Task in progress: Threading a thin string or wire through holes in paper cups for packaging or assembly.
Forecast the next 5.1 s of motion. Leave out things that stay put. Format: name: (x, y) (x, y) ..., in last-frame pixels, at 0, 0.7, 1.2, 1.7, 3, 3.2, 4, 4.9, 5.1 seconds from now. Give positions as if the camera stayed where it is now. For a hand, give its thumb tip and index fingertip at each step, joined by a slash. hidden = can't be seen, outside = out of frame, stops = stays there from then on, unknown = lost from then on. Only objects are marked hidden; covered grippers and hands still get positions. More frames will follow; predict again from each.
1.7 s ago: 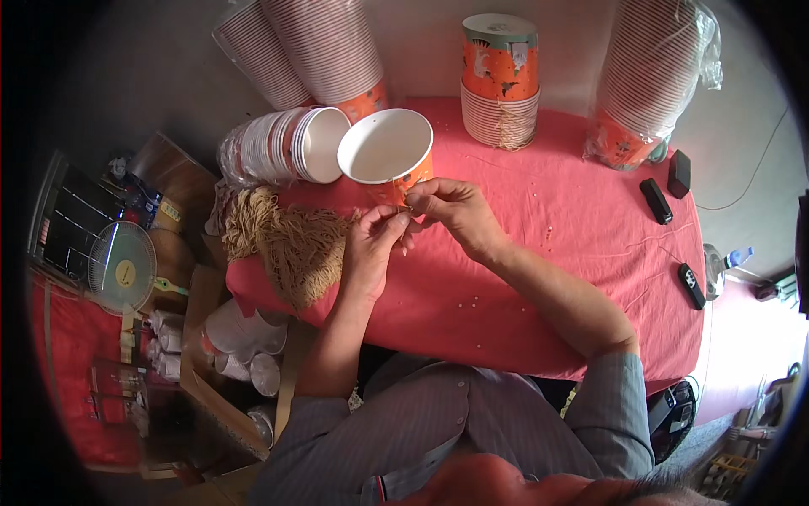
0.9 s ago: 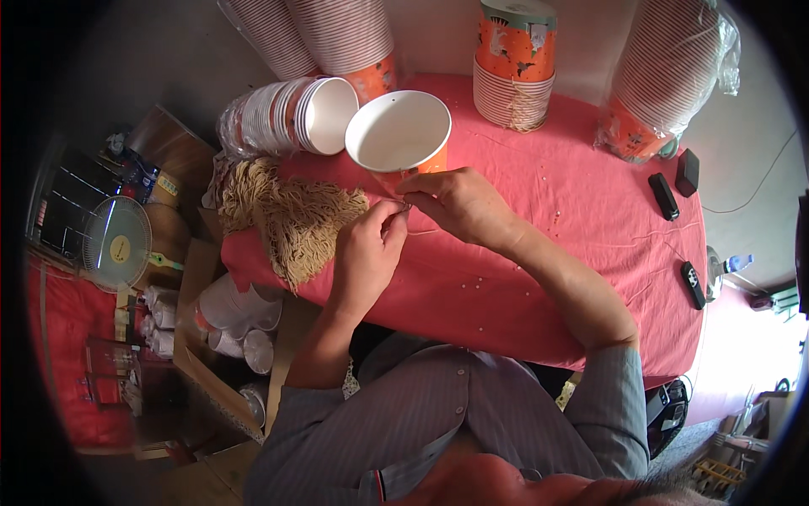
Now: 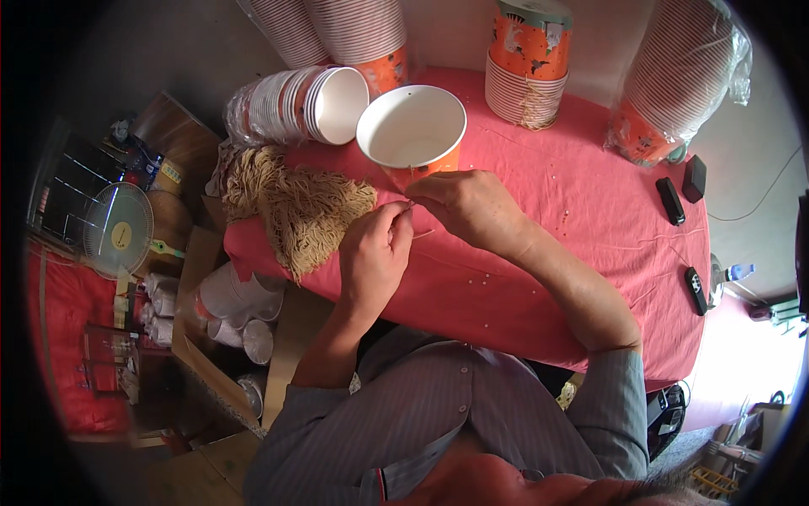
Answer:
left hand: (409, 215)/(407, 208) (394, 208)/(400, 207) (401, 214)/(410, 213) (403, 213)/(411, 212) (406, 214)/(414, 217) (407, 215)/(416, 217) (412, 212)/(421, 209) (417, 223)/(423, 227) (406, 224)/(414, 220)
right hand: (424, 207)/(417, 194) (416, 206)/(413, 202) (417, 210)/(413, 206) (420, 199)/(412, 188) (429, 218)/(420, 207) (433, 222)/(420, 210) (424, 210)/(423, 207) (441, 156)/(432, 153) (454, 166)/(440, 142)

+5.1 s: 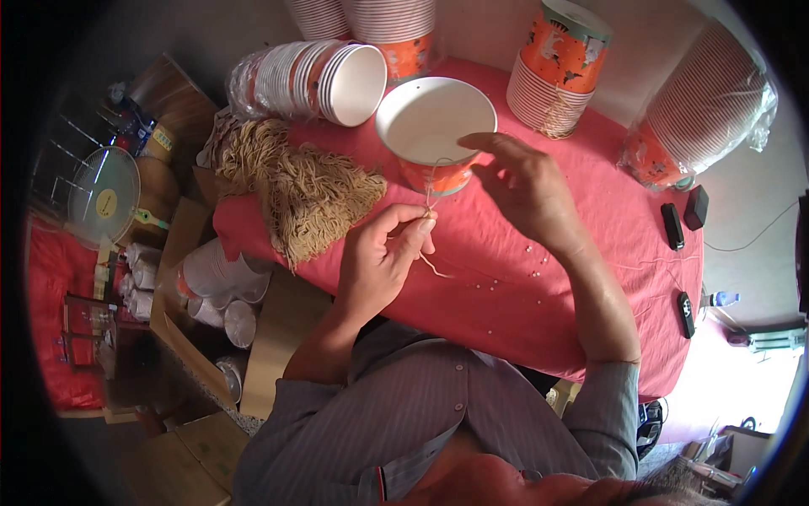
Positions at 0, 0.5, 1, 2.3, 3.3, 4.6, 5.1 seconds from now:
orange paper bucket cup: (436, 135) (451, 140) (478, 156) (450, 154) (527, 189) (516, 193) (512, 174)
thin tan string: (429, 206) (451, 154) (486, 154) (449, 95) (492, 121) (481, 163) (466, 154)
left hand: (426, 223)/(432, 220) (443, 156)/(438, 153) (485, 148)/(471, 150) (438, 39)/(428, 63) (480, 115)/(477, 128) (461, 182)/(451, 190) (447, 176)/(435, 190)
right hand: (482, 168)/(471, 142) (494, 174)/(485, 155) (484, 167)/(480, 147) (500, 189)/(499, 179) (530, 177)/(525, 168) (505, 173)/(505, 168) (481, 167)/(478, 164)

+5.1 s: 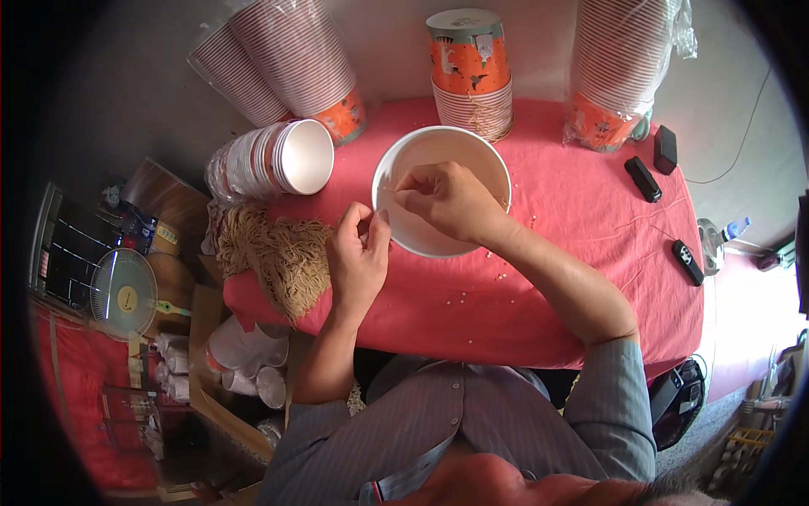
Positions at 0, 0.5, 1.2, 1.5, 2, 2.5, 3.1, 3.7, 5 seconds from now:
orange paper bucket cup: (441, 194) (445, 196) (452, 206) (452, 211) (455, 210) (453, 211) (414, 212) (420, 212) (424, 215)
thin tan string: (392, 191) (391, 192) (396, 210) (399, 211) (407, 219) (388, 205) (386, 193) (379, 204) (396, 208)
left hand: (383, 215)/(377, 230) (385, 218)/(379, 232) (386, 212)/(382, 225) (380, 217)/(382, 195) (385, 224)/(387, 200) (357, 205)/(359, 201) (379, 197)/(379, 186) (371, 220)/(376, 218) (386, 215)/(396, 214)
right hand: (405, 198)/(407, 195) (404, 199)/(406, 197) (402, 209)/(399, 207) (403, 214)/(399, 212) (410, 215)/(401, 210) (410, 211)/(404, 207) (385, 203)/(382, 204) (378, 211)/(370, 210) (410, 216)/(413, 206)

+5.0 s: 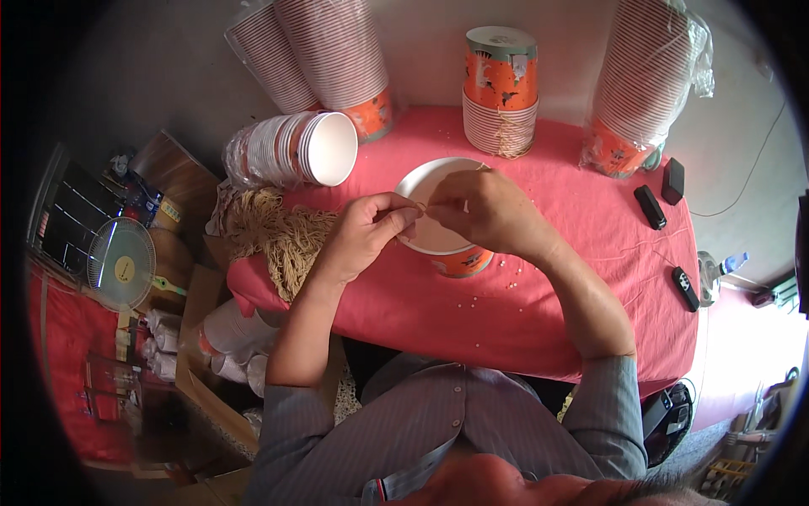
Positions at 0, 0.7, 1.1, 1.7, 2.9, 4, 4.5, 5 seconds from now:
orange paper bucket cup: (450, 218) (453, 220) (449, 220) (447, 240) (437, 241) (433, 246) stops
thin tan string: (423, 207) (419, 218) (420, 231) (426, 237) (407, 229) (411, 241) stops
left hand: (413, 213)/(422, 214) (408, 214)/(414, 213) (414, 235)/(417, 221) (409, 239)/(409, 238) (393, 230)/(397, 233) (401, 248)/(402, 246) (406, 256)/(406, 255) (404, 252)/(405, 248)
right hand: (437, 217)/(440, 208) (444, 235)/(432, 228) (429, 227)/(426, 225) (427, 224)/(424, 217) (428, 235)/(420, 225) (423, 232)/(416, 224) (422, 236)/(414, 234) (423, 240)/(417, 234)

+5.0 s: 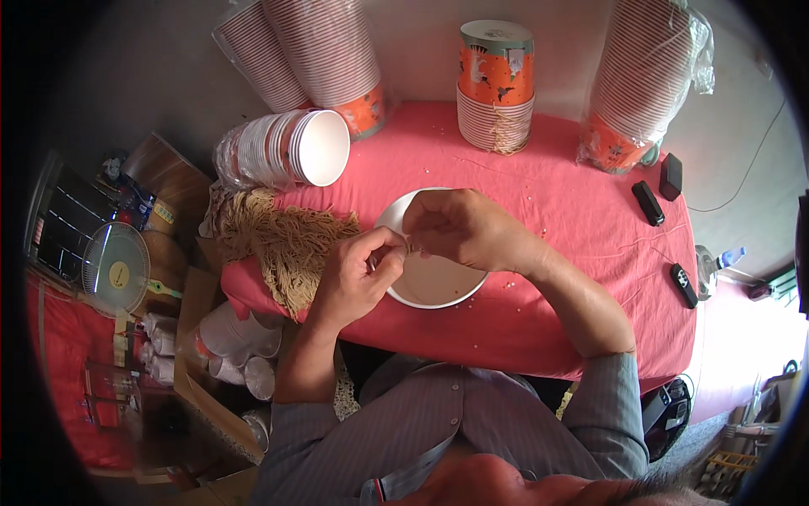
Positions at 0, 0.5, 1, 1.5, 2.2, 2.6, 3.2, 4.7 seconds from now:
orange paper bucket cup: (434, 249) (434, 250) (435, 246) (437, 246) (438, 248) (440, 248) (448, 238) (473, 253)
thin tan string: (410, 245) (409, 247) (402, 253) (399, 251) (391, 240) (418, 227) (440, 196) (427, 209)
left hand: (399, 254)/(400, 251) (400, 250)/(401, 248) (389, 239)/(395, 244) (384, 242)/(387, 229) (356, 251)/(353, 237) (397, 249)/(390, 229) (374, 235)/(373, 230) (406, 260)/(412, 258)
right hand: (419, 242)/(412, 236) (421, 250)/(414, 238) (424, 250)/(417, 246) (428, 255)/(417, 250) (436, 235)/(423, 224) (433, 226)/(417, 218) (475, 181)/(468, 171) (463, 195)/(456, 188)

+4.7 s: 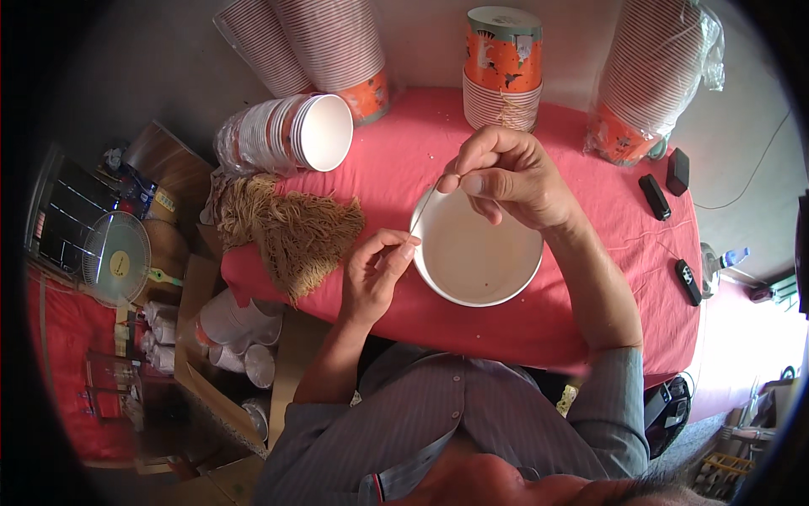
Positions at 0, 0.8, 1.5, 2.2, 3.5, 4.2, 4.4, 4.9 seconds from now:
orange paper bucket cup: (478, 240) (488, 234) (436, 210) (431, 201) (489, 65) (505, 27) (504, 36) (502, 48)
thin tan string: (431, 194) (449, 205) (405, 211) (398, 207) hidden hidden hidden hidden
left hand: (408, 246)/(414, 245) (434, 267)/(428, 242) (385, 200)/(381, 179) (376, 198)/(378, 187) (377, 144)/(377, 143) (397, 146)/(395, 143) stops
right hand: (468, 179)/(461, 172) (484, 183)/(471, 176) (448, 232)/(423, 226) (440, 230)/(416, 219) (573, 62)/(562, 52) outside/(541, 9) outside/(537, 18) (533, 12)/(535, 30)

